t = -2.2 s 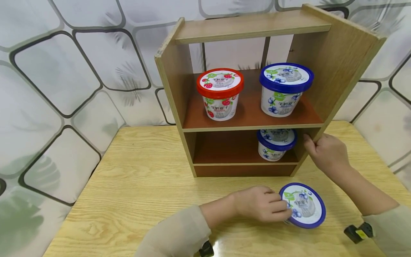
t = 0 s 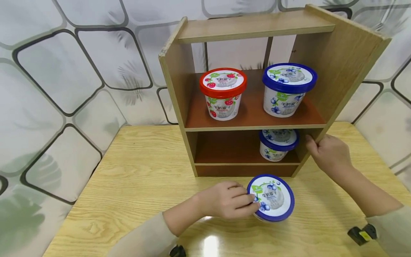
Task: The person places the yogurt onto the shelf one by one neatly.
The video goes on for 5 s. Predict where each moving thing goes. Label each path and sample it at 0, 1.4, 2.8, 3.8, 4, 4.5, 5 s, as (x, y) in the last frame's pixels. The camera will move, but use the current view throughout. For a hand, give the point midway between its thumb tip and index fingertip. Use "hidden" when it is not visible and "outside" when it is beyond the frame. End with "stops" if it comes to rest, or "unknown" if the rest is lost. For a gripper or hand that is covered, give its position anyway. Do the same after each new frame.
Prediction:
blue-lidded yogurt tub: (270, 198) (246, 176) (223, 151) (222, 144) stops
left hand: (256, 207) (233, 184) (212, 155) (211, 146) (212, 146) (209, 142) (211, 142)

